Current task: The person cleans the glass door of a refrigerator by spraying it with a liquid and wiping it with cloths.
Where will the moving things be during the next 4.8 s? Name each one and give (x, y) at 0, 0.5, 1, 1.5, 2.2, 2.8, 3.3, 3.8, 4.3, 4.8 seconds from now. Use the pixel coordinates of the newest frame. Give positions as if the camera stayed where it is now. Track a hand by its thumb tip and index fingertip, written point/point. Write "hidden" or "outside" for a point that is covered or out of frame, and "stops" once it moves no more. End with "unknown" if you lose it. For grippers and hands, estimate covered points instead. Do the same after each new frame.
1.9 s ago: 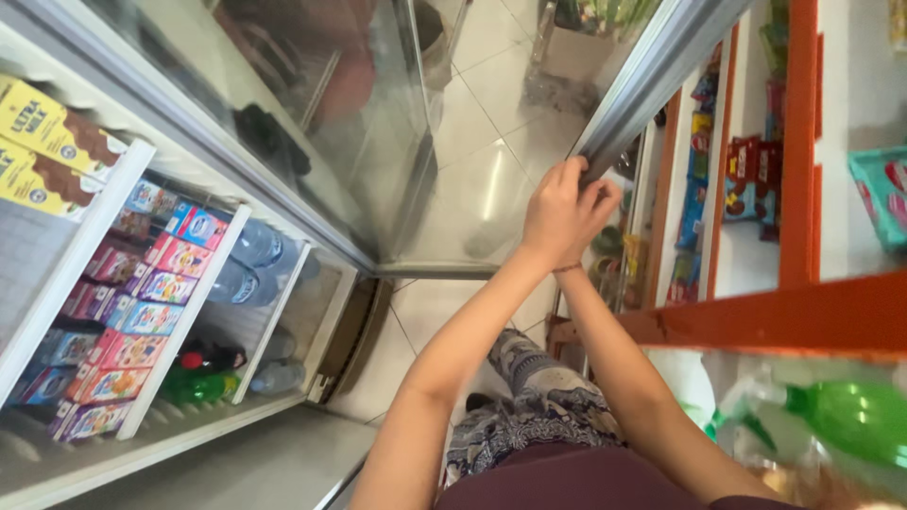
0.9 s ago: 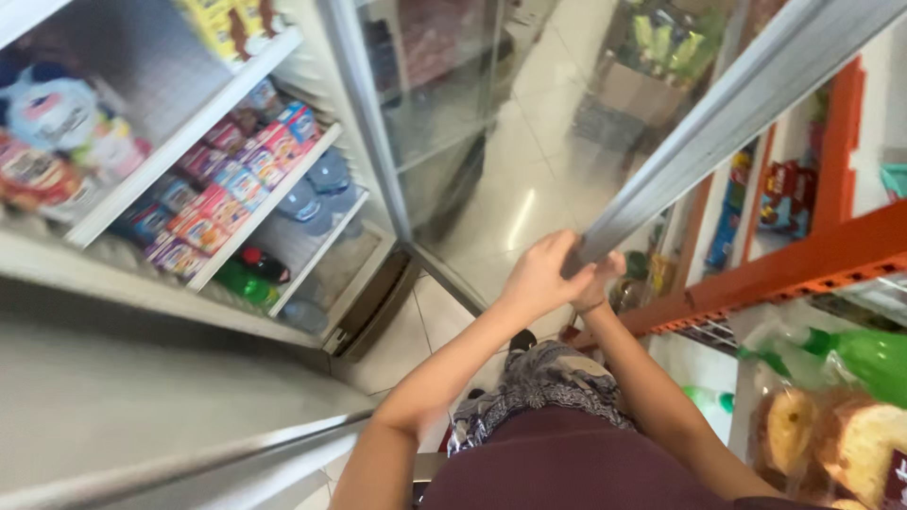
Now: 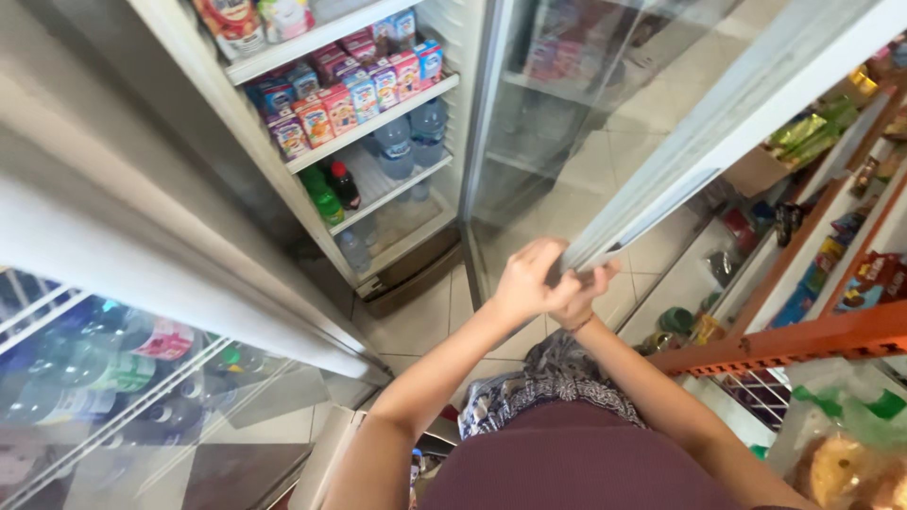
silver-framed glass fridge door: (602, 135) (456, 104) (364, 104) (351, 64) (361, 93) (380, 303) stops
olive green cloth: hidden hidden hidden (437, 495) (437, 495) (437, 495) (437, 495) (437, 495) (446, 491) (455, 462)
left hand: (568, 273)/(563, 251) (445, 268)/(387, 238) (321, 189)/(273, 181) (276, 142)/(227, 142) (303, 184)/(272, 178) (474, 445)/(457, 447) (534, 395)/(528, 412) (518, 426)/(515, 443) (532, 423)/(531, 442) (482, 435)/(480, 485)
right hand: (544, 282)/(600, 274) (444, 261)/(457, 243) (316, 216)/(325, 219) (270, 168)/(289, 185) (300, 229)/(287, 195) (427, 356)/(395, 365) (439, 382)/(426, 409) (445, 456)/(438, 474) (438, 482)/(422, 497) (447, 451)/(455, 461)

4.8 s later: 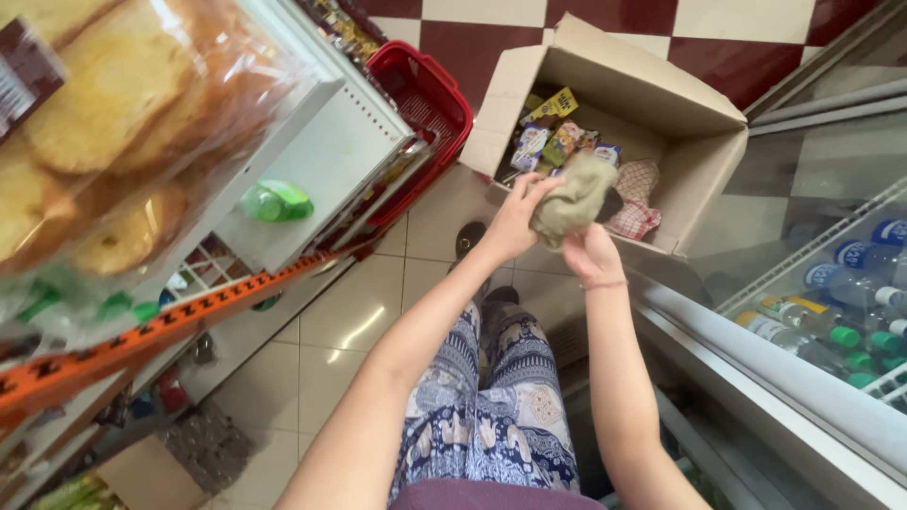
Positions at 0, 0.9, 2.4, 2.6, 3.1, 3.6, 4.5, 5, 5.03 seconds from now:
olive green cloth: (572, 198) (385, 333) outside outside outside outside outside outside outside
green spray bottle: (38, 299) (38, 299) outside outside outside outside outside outside outside
left hand: (541, 230)/(554, 177) (142, 392)/(52, 371) outside outside outside outside outside outside outside
right hand: (576, 208)/(563, 195) (372, 316)/(353, 301) outside outside outside outside outside outside outside

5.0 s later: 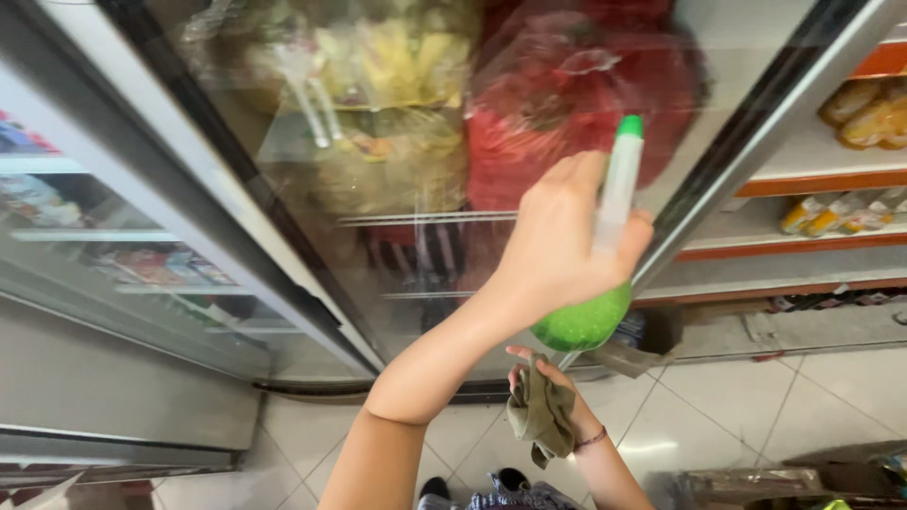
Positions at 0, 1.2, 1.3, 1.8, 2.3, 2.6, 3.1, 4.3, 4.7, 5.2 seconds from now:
olive green cloth: (540, 412) (522, 393) (515, 396) (533, 412) (463, 437) (462, 451) (588, 449) outside outside outside
green spray bottle: (587, 283) (450, 339) (445, 346) (477, 368) (444, 409) (441, 421) (573, 392) outside outside outside
left hand: (637, 215)/(607, 189) (448, 302)/(432, 285) (439, 306)/(422, 291) (471, 333)/(457, 316) (414, 407)/(423, 346) (444, 388)/(457, 347) (580, 392)/(594, 351) outside outside outside
right hand: (539, 361)/(509, 352) (511, 340)/(483, 345) (505, 342)/(479, 339) (531, 363)/(513, 355) (474, 420)/(455, 420) (450, 429)/(437, 413) (599, 413)/(588, 403) outside outside outside

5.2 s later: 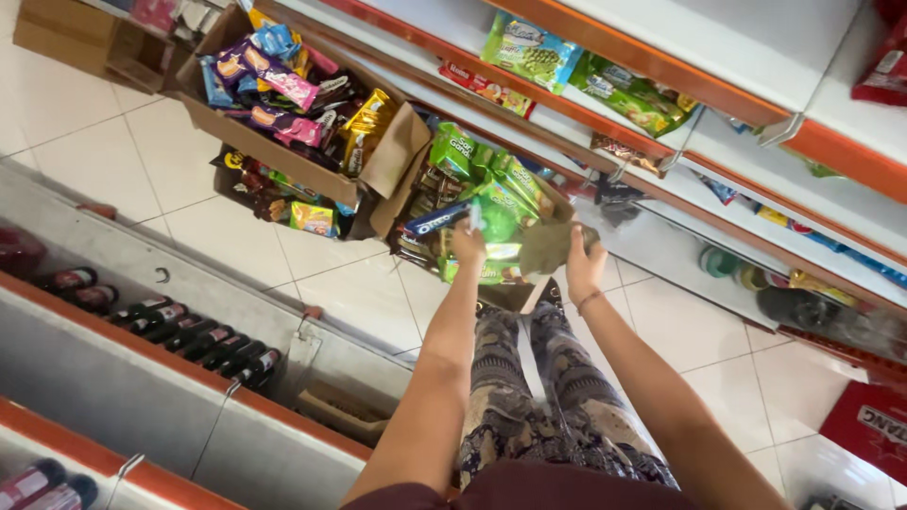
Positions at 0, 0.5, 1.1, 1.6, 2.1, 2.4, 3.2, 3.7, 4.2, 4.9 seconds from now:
olive green cloth: (553, 245) (536, 266) (593, 471) outside outside outside hidden hidden hidden outside
left hand: (476, 214)/(471, 202) (500, 262)/(515, 254) (627, 506)/(585, 487) outside outside outside unknown
right hand: (576, 230)/(572, 228) (565, 231)/(550, 220) (603, 442)/(563, 436) outside outside outside outside outside outside outside

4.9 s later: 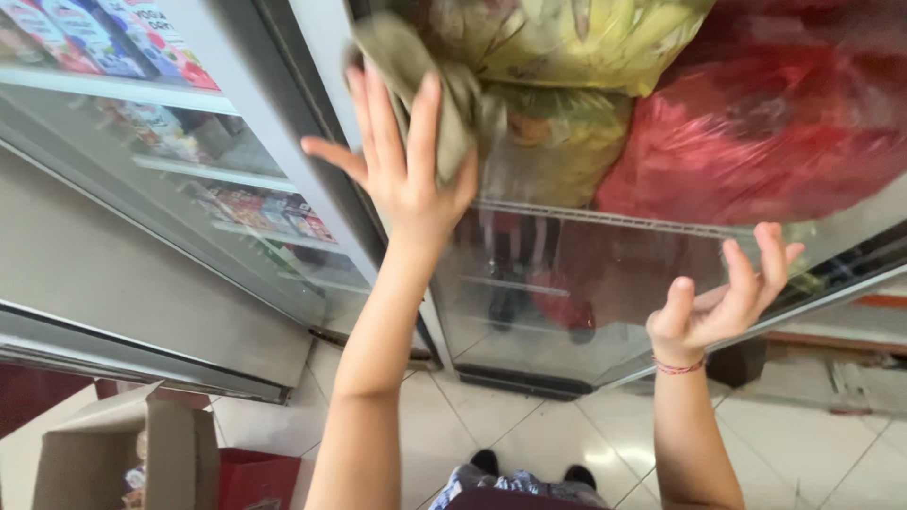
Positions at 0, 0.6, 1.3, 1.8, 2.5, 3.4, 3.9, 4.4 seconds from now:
olive green cloth: (425, 99) (485, 128) (716, 178) (788, 215) (792, 264) (729, 151) (494, 297) (422, 225)
left hand: (456, 131)/(423, 87) (537, 178)/(508, 132) (719, 192)/(750, 162) (773, 264)/(824, 227) (790, 301)/(842, 272) (748, 174)/(740, 129) (529, 297)/(480, 276) (460, 237)/(420, 210)
right hand: (682, 276)/(729, 242) (722, 299)/(771, 278) (838, 347)/(877, 331) (866, 372)/(895, 359) (819, 394)/(837, 377) (759, 368)/(769, 352) (646, 339)/(649, 320) (562, 315)/(565, 300)

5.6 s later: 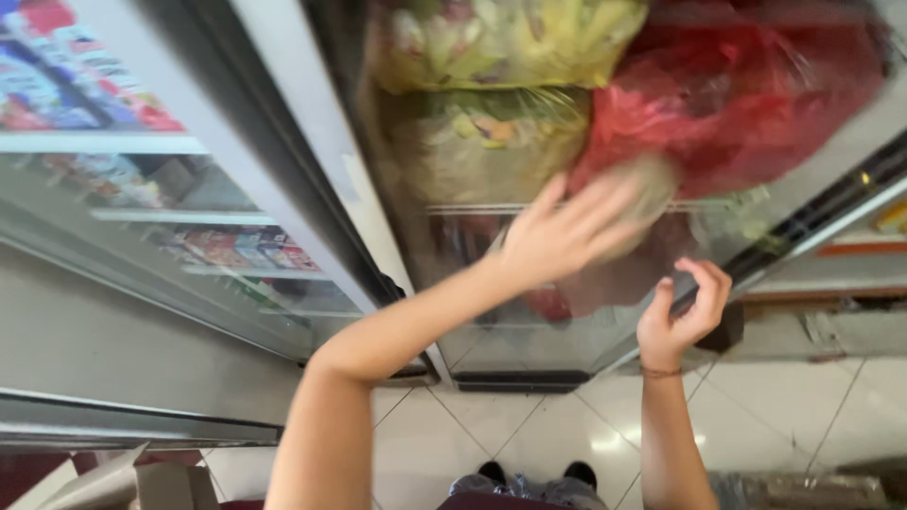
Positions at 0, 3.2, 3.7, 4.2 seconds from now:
olive green cloth: (631, 201) hidden (458, 356) (458, 310)

